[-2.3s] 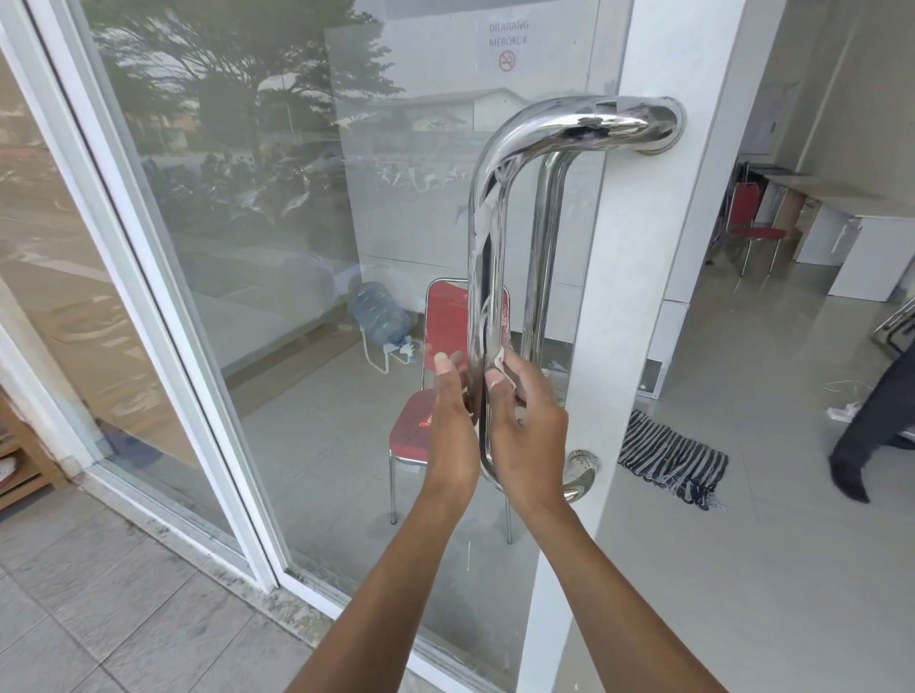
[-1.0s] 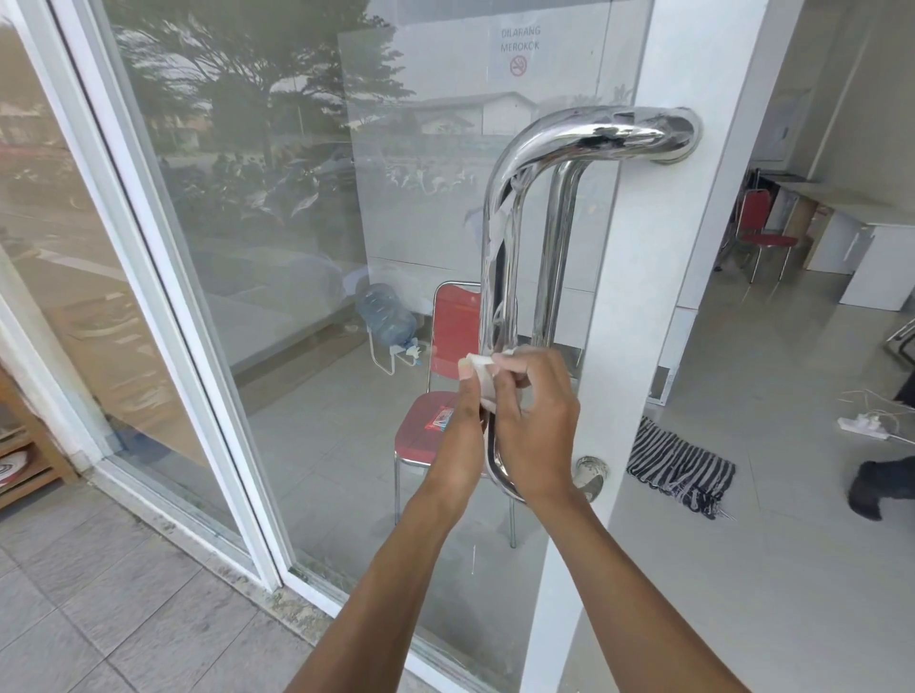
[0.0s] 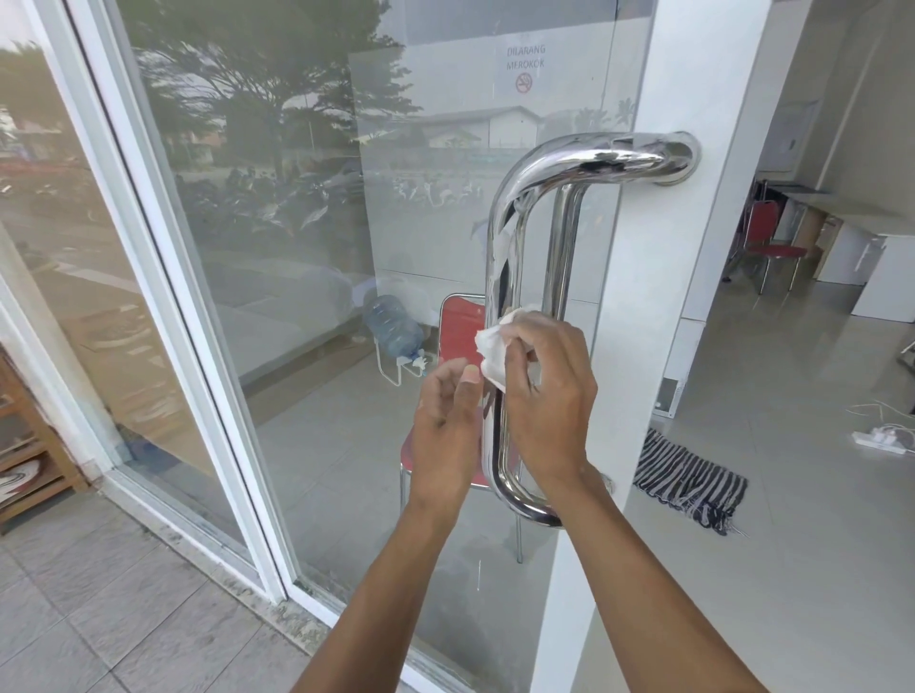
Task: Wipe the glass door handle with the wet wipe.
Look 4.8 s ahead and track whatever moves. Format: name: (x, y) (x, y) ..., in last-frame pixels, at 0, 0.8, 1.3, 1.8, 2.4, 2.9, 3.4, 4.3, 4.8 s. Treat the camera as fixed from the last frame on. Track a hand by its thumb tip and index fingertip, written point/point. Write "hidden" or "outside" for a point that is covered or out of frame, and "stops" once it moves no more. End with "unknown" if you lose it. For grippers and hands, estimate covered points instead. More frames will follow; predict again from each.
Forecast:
white wet wipe: (497, 347) (482, 367) (488, 368) (480, 360) (498, 317) (508, 325) (517, 317) (524, 305) (477, 344)
left hand: (474, 371)/(471, 362) (474, 369)/(474, 351) (470, 372)/(483, 361) (444, 374)/(452, 363) (476, 359)/(483, 340) (486, 343)/(489, 317) (491, 305)/(499, 278) (475, 332)/(468, 316) (460, 331)/(504, 331)
right hand: (525, 338)/(512, 329) (510, 367)/(501, 352) (500, 376)/(491, 354) (486, 355)/(479, 346) (514, 321)/(511, 299) (522, 333)/(519, 308) (528, 325)/(524, 302) (538, 278)/(489, 307) (545, 287)/(475, 334)

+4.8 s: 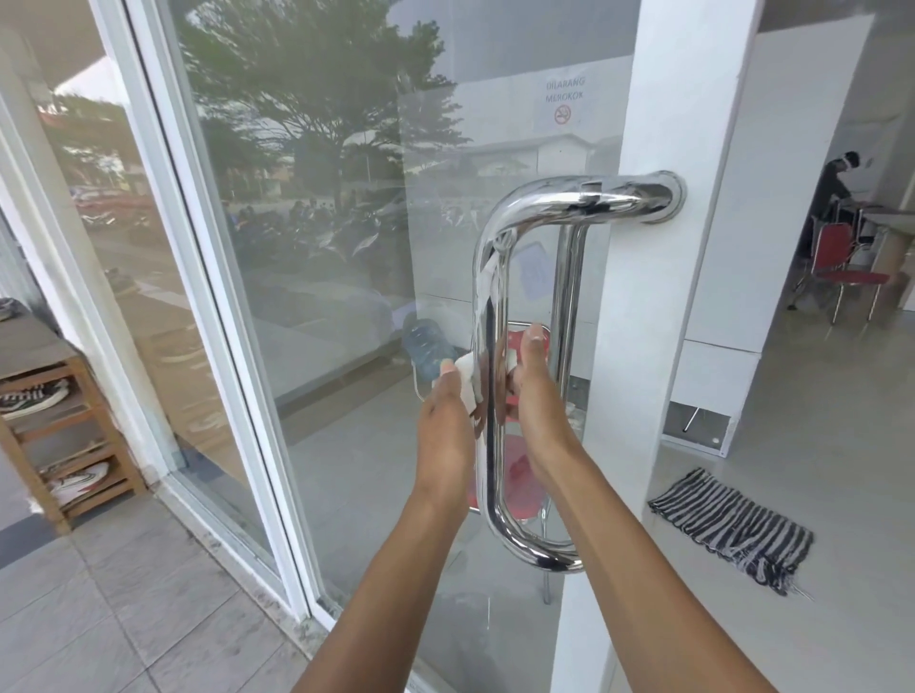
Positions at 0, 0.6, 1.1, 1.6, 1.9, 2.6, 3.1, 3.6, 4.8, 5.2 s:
white wet wipe: (466, 377) (469, 335) (485, 314) (488, 333) (484, 307) (474, 278) (485, 270) (484, 279) (494, 257) (595, 214)
left hand: (450, 364)/(495, 365) (474, 327)/(516, 319) (464, 304)/(511, 320) (487, 332)/(513, 334) (509, 338)/(487, 277) (448, 349)/(437, 291) (454, 325)/(482, 299) (469, 321)/(492, 291) (484, 298)/(491, 266) (506, 279)/(499, 245)
right hand: (536, 323)/(461, 368) (541, 295)/(467, 335) (532, 313)/(499, 305) (522, 322)/(510, 312) (506, 324)/(499, 300) (504, 273)/(487, 258) (512, 280)/(506, 256) (504, 295)/(496, 278) (513, 267)/(510, 259) (612, 228)/(616, 221)

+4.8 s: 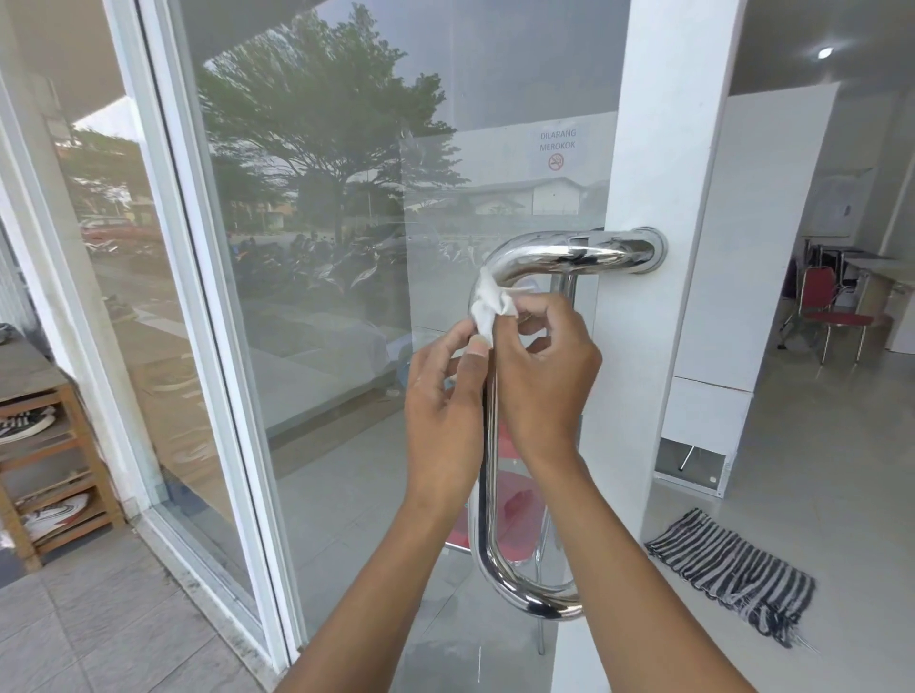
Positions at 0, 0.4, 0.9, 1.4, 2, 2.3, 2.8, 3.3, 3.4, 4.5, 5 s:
white wet wipe: (489, 302) (583, 266) (636, 270) (650, 250) (620, 228) (608, 226) (580, 227) (516, 257) (518, 251) hidden hidden
left hand: (478, 341)/(485, 310) (500, 324)/(494, 292) (559, 323)/(561, 277) (565, 305)/(571, 257) (606, 315)/(581, 241) (575, 318)/(558, 252) (558, 313)/(548, 251) (514, 295)/(517, 231) (515, 281)/(523, 216) (639, 230)/(650, 215) (630, 256)/(663, 216)
right hand: (507, 312)/(504, 304) (600, 278)/(603, 273) (648, 291)/(653, 277) (672, 271)/(666, 241) (669, 237)/(624, 211) (653, 241)/(613, 214) (616, 226)/(595, 220) (536, 245)/(518, 233) (538, 243)/(519, 232) (652, 283)/(661, 250) (638, 300)/(646, 266)

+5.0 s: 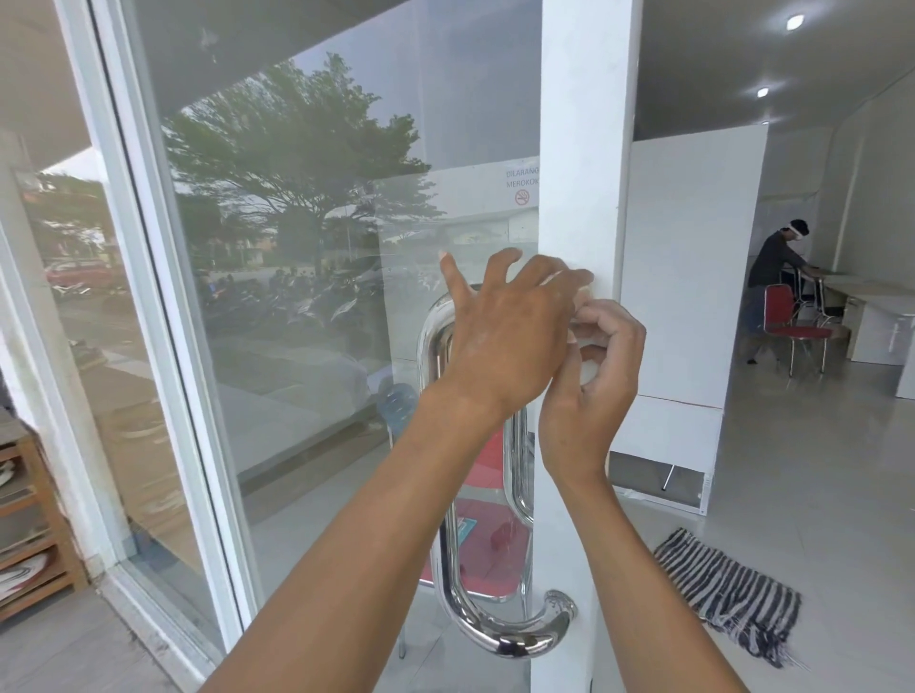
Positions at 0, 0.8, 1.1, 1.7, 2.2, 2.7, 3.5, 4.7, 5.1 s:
white wet wipe: hidden (490, 285) (474, 309) (446, 351) (426, 382) (426, 388) (417, 372) (443, 322) (512, 292)
left hand: (558, 303)/(585, 266) (519, 291)/(534, 271) (444, 294)/(469, 280) (423, 399)/(440, 434) (450, 374)/(407, 340) (425, 388)/(452, 426) (438, 371)/(440, 332) (394, 305)/(399, 292) (467, 233)/(490, 220)
right hand: (569, 342)/(573, 311) (532, 351)/(527, 333) (517, 358)/(510, 345) (486, 382)/(474, 370) (485, 390)/(474, 380) (479, 404)/(470, 394) (462, 380)/(452, 362) (499, 354)/(468, 341) (558, 342)/(524, 302)

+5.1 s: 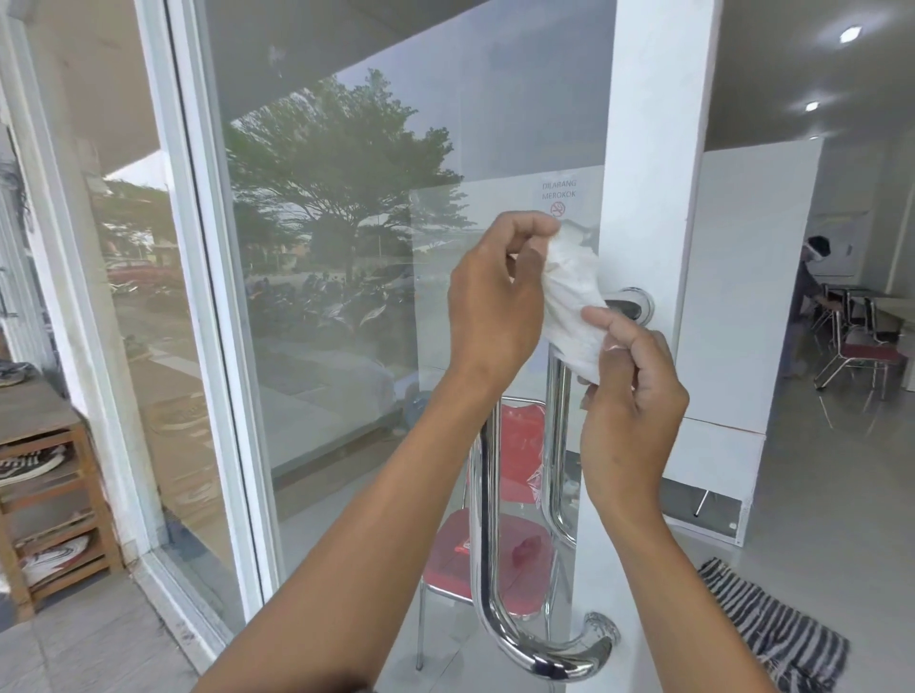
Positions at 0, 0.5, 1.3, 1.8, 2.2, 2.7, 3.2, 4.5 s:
white wet wipe: (573, 303) (594, 327) (592, 318) (635, 306) (628, 317) (619, 318) (572, 333) (505, 359)
left hand: (530, 243)/(555, 231) (588, 275)/(568, 321) (630, 290)/(602, 303) (658, 288)/(592, 319) (653, 302)/(593, 299) (650, 308)/(590, 299) (584, 322)/(553, 298) (507, 353)/(501, 352)
right hand: (619, 356)/(586, 314) (617, 359)/(612, 339) (594, 343)/(588, 341) (615, 362)/(603, 379) (623, 350)/(601, 378) (623, 353)/(600, 385) (615, 351)/(577, 356) (565, 378)/(542, 371)

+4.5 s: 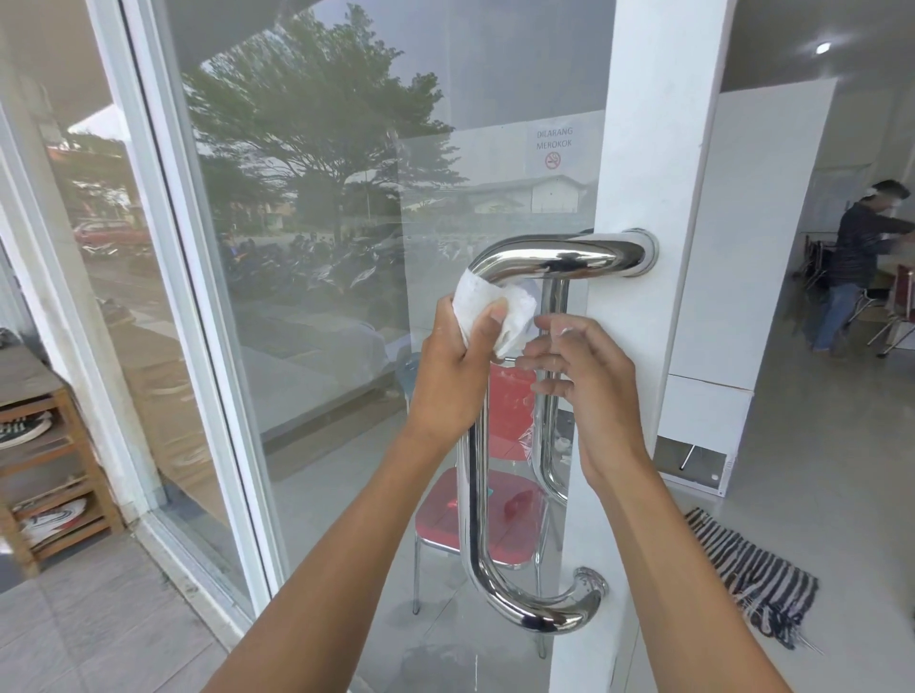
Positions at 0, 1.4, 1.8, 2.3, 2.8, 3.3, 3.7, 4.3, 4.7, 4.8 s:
white wet wipe: (493, 312) (466, 438) (470, 463) (478, 471) (483, 497) (483, 529) (479, 564) (482, 562) (491, 570) (496, 573)
left hand: (495, 305)/(490, 304) (464, 420)/(479, 414) (459, 432)/(478, 448) (479, 432)/(484, 452) (493, 428)/(468, 459) (495, 461)/(480, 489) (496, 465)/(475, 489) (498, 466)/(488, 485) (497, 481)/(476, 509) (496, 498)/(475, 526)
right hand: (559, 331)/(533, 324) (461, 425)/(449, 409) (471, 442)/(455, 415) (500, 458)/(474, 435) (503, 481)/(476, 475) (505, 514)/(482, 517) (504, 549)/(491, 546) (464, 570)/(482, 543) (505, 580)/(505, 577) (510, 588)/(507, 578)

